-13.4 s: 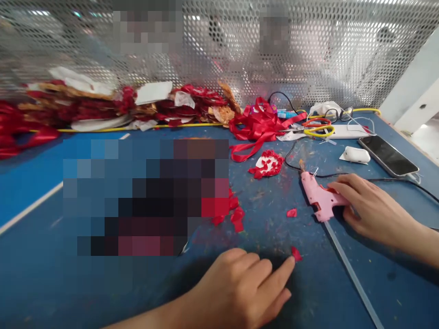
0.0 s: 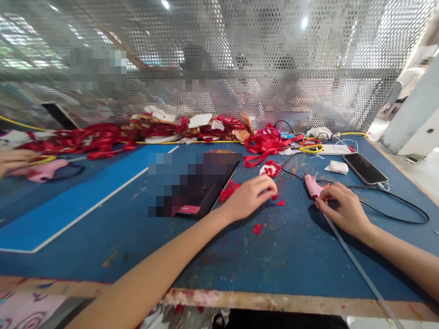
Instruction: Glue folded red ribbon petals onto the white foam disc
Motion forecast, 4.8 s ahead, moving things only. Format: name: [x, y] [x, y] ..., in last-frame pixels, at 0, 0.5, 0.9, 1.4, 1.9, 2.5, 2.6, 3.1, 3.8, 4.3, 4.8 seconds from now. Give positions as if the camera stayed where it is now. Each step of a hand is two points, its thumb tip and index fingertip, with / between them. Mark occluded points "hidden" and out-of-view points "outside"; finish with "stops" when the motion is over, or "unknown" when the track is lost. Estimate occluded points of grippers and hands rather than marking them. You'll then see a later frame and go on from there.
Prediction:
pink hot glue gun: [316, 188] [316, 188] [316, 188] [316, 188] [316, 188] [316, 188] [316, 188] [315, 192] [339, 168] [319, 212] [311, 215]
left hand: [274, 190]/[274, 196] [261, 179]/[260, 179] [262, 177]/[262, 178] [259, 174]/[267, 175] [259, 170]/[264, 164] [290, 210]/[292, 212] [288, 210]/[292, 209] [282, 201]/[284, 202] [280, 211]/[278, 212] [283, 278]/[286, 252] [283, 269]/[286, 244]
right hand: [319, 198]/[323, 205] [318, 200]/[322, 206] [316, 200]/[322, 206] [317, 200]/[322, 206] [317, 200]/[322, 207] [316, 200]/[321, 207] [317, 199]/[322, 206] [334, 198]/[320, 188] [334, 177]/[342, 186] [323, 206]/[335, 216] [324, 208]/[333, 220]

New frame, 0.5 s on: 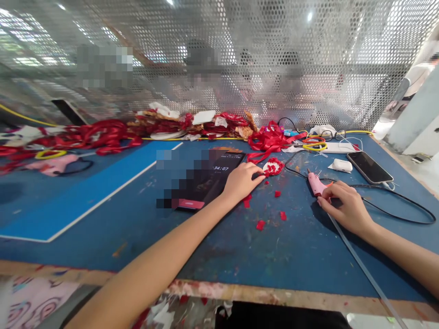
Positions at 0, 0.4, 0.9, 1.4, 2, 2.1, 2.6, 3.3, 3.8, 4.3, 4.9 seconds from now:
pink hot glue gun: [318, 186] [318, 186] [318, 186] [318, 186] [318, 186] [318, 186] [320, 191] [348, 165] [334, 219] [331, 224] [332, 230]
left hand: [264, 176]/[262, 176] [264, 174]/[265, 176] [261, 171]/[270, 173] [261, 168]/[266, 162] [292, 208]/[295, 210] [291, 208]/[294, 207] [284, 199]/[286, 199] [282, 209]/[281, 209] [285, 274]/[288, 248] [285, 265]/[288, 241] [286, 258]/[288, 241]
right hand: [320, 198]/[325, 204] [319, 198]/[324, 204] [319, 198]/[325, 205] [319, 198]/[325, 205] [319, 198]/[324, 205] [320, 197]/[324, 204] [337, 197]/[322, 186] [337, 176]/[345, 184] [326, 204]/[338, 214] [327, 206]/[336, 218] [329, 208]/[332, 219]

